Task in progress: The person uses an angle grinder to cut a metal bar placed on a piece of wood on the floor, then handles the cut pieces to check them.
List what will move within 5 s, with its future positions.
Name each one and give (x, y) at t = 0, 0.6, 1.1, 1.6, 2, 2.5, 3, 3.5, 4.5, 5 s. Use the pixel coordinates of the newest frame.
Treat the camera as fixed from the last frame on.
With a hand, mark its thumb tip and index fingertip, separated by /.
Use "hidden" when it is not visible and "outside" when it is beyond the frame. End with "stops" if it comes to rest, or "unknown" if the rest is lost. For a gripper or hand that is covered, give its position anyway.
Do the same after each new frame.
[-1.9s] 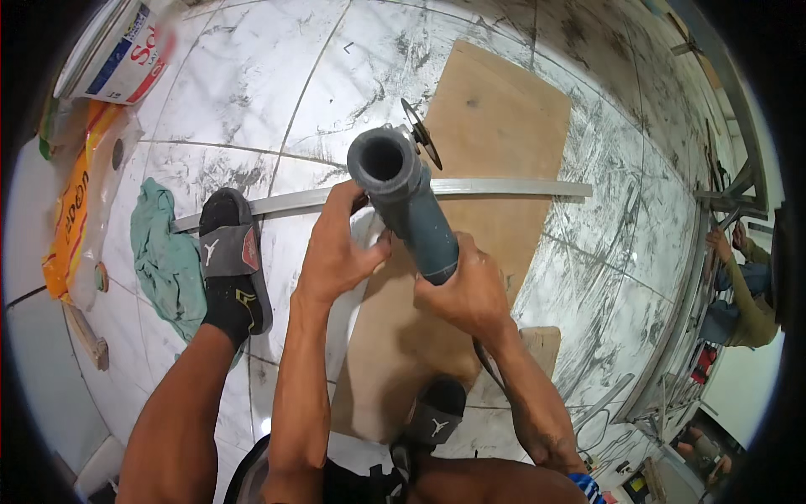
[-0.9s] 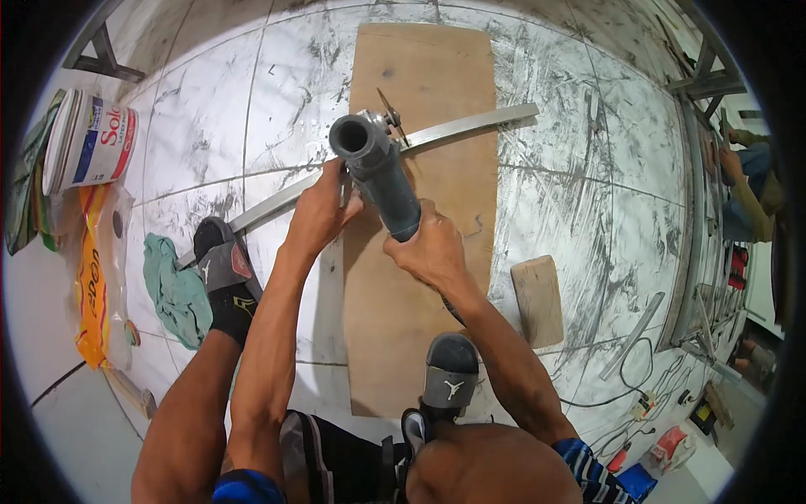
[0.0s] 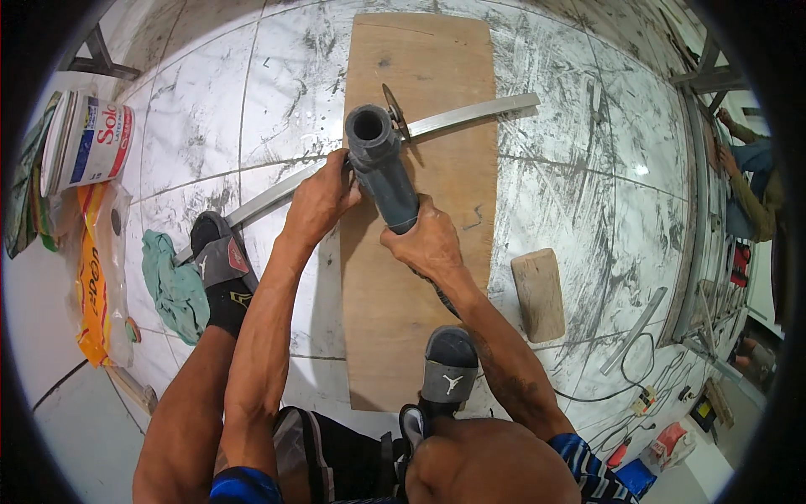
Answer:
dark teal angle grinder: (385, 171) (384, 173) (361, 160) (374, 164) (381, 161) (382, 162) (380, 161) (384, 160) (392, 165) (391, 166)
left hand: (357, 187)/(344, 153) (353, 190)/(342, 150) (336, 177)/(328, 163) (408, 176)/(366, 174) (411, 175)/(363, 178) (411, 178)/(365, 179) (411, 178)/(363, 180) (414, 180)/(366, 181) (421, 184)/(373, 188) (419, 187)/(374, 190)
right hand: (394, 228)/(416, 208) (389, 231)/(411, 208) (374, 224)/(399, 200) (391, 227)/(413, 209) (397, 227)/(418, 206) (395, 228)/(418, 205) (394, 229)/(417, 203) (389, 226)/(416, 195) (397, 231)/(421, 204) (395, 236)/(421, 206)

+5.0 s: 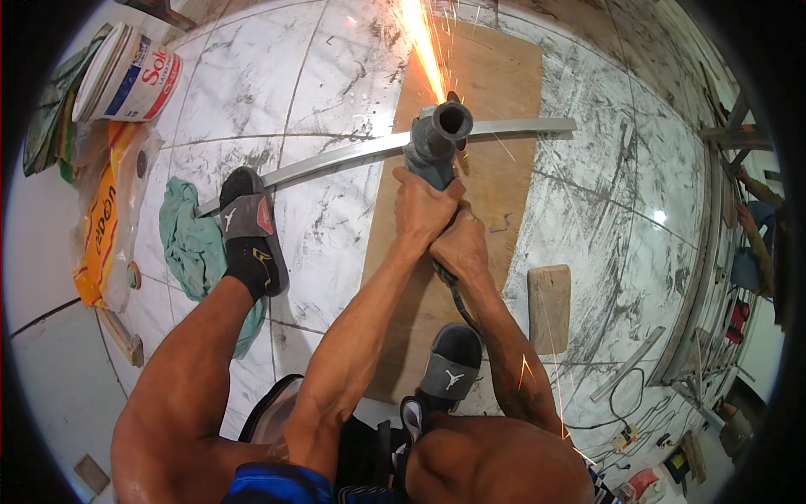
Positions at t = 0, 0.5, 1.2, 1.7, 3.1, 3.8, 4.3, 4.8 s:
right hand: (425, 226)/(453, 204) (421, 216)/(441, 189) (423, 224)/(447, 197) (428, 227)/(451, 211) (427, 223)/(446, 206) (423, 223)/(447, 200) (424, 226)/(450, 201) (425, 229)/(451, 206)

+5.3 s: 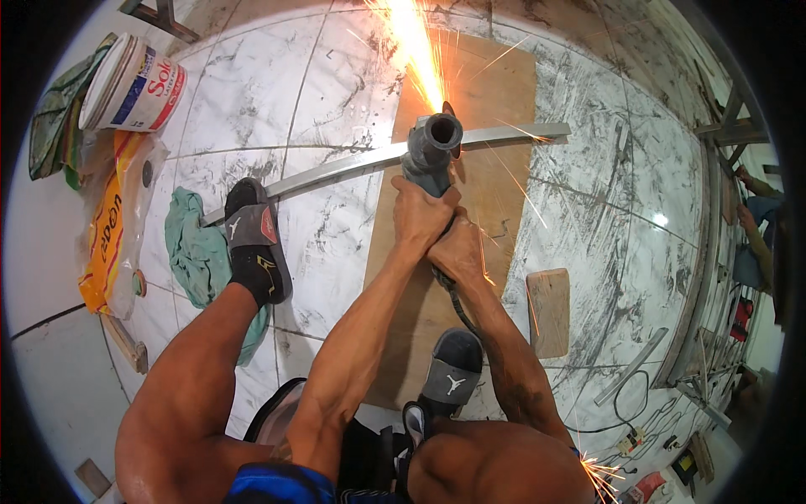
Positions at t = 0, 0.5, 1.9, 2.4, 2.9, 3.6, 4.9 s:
dark teal angle grinder: (429, 169) (419, 155) (427, 168) (428, 164) (423, 161) (424, 168) (422, 158)
left hand: (452, 191)/(410, 186) (447, 173)/(404, 171) (452, 189)/(408, 185) (453, 185)/(408, 181) (449, 180)/(409, 181) (450, 188)/(407, 185) (449, 178)/(404, 178)

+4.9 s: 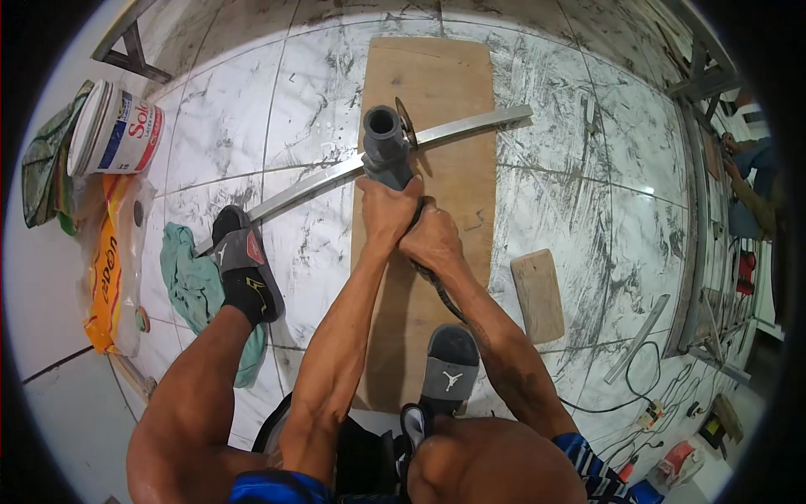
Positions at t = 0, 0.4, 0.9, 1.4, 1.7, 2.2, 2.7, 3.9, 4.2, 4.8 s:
dark teal angle grinder: (389, 164) (392, 168) (393, 177) (471, 162) (524, 175) (513, 198) (510, 207) (496, 219) (471, 203) (466, 179)
long silver square metal bar: (354, 164) (354, 164) (354, 164) (354, 164) (353, 167) (355, 160) (360, 165) (382, 144) (355, 134) (323, 136)
left hand: (417, 178)/(376, 186) (418, 185)/(376, 188) (420, 192)/(381, 196) (411, 162)/(377, 157) (338, 184)/(324, 161) (325, 175)/(331, 160) (328, 183)/(328, 170) (353, 176)/(343, 164) (331, 162)/(324, 154) (299, 141)/(291, 123)
right hand: (401, 226)/(422, 208) (403, 230)/(422, 211) (404, 237)/(425, 216) (455, 217)/(475, 207) (502, 229)/(518, 218) (492, 252)/(506, 243) (487, 259)/(502, 250) (471, 275)/(498, 258) (464, 259)/(495, 237) (469, 225)/(494, 207)

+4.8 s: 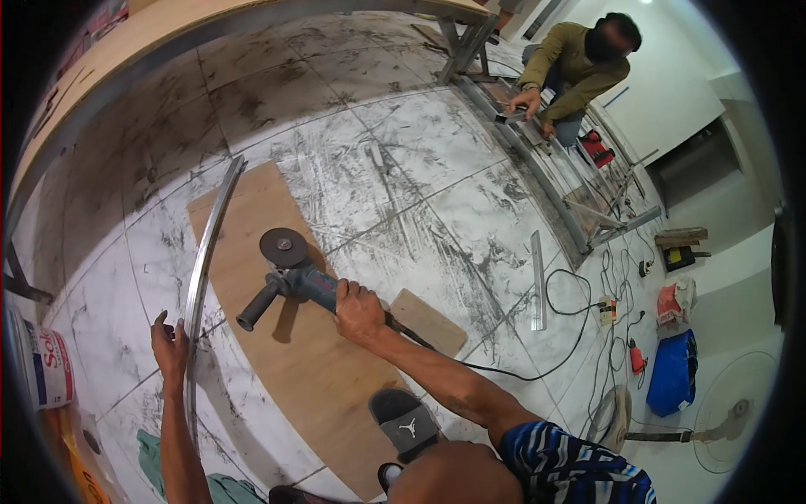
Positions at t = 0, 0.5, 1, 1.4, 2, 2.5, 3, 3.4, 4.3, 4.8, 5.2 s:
dark teal angle grinder: (312, 282) (308, 300) stops
short mitred metal tube: (516, 116) (516, 116) (516, 116) (522, 122) (499, 113) (364, 298) (293, 396) (291, 396) (284, 416) (286, 422) (289, 416)
left hand: (179, 323)/(166, 310) (206, 385)/(201, 372) (277, 451)/(273, 439) (274, 474)/(271, 465) (278, 463)/(275, 453) (339, 386)/(312, 346) (323, 421)/(297, 402) (316, 421)/(299, 398) (312, 426)/(321, 418) (315, 434)/(324, 419) (313, 420)/(317, 412)
right hand: (339, 313)/(347, 287) (328, 339)/(339, 303) (482, 218)/(497, 200) (527, 142)/(524, 115) (507, 128)/(510, 112) (357, 302)/(376, 302) (290, 395)/(315, 389) (294, 395)/(312, 385) (283, 412)/(307, 398) (283, 415)/(309, 401) (280, 407)/(306, 394)

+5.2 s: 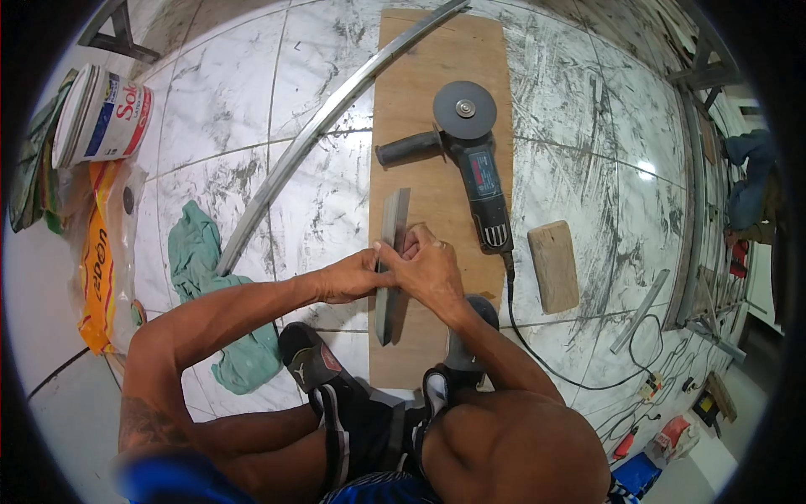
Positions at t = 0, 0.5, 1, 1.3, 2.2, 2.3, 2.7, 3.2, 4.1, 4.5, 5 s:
short mitred metal tube: (389, 265) (383, 272) (379, 259) (378, 259) (366, 256) (365, 256) (374, 233) (378, 221) (384, 222) (384, 229) (376, 234)
left hand: (397, 282)/(405, 276) (389, 285)/(400, 278) (391, 236)/(405, 249) (392, 236)/(405, 249) (381, 236)/(405, 244) (379, 236)/(405, 244) (385, 249)/(386, 237) (377, 243)/(370, 218) (377, 248)/(403, 203) (381, 254)/(400, 200) (374, 255)/(386, 195)
right hand: (376, 248)/(409, 251) (369, 250)/(403, 254) (373, 210)/(398, 231) (373, 208)/(397, 230) (354, 210)/(389, 220) (355, 209)/(389, 218) (371, 221)/(386, 222) (380, 223)/(386, 220) (409, 216)/(391, 195) (405, 219)/(389, 202) (402, 226)/(403, 208)

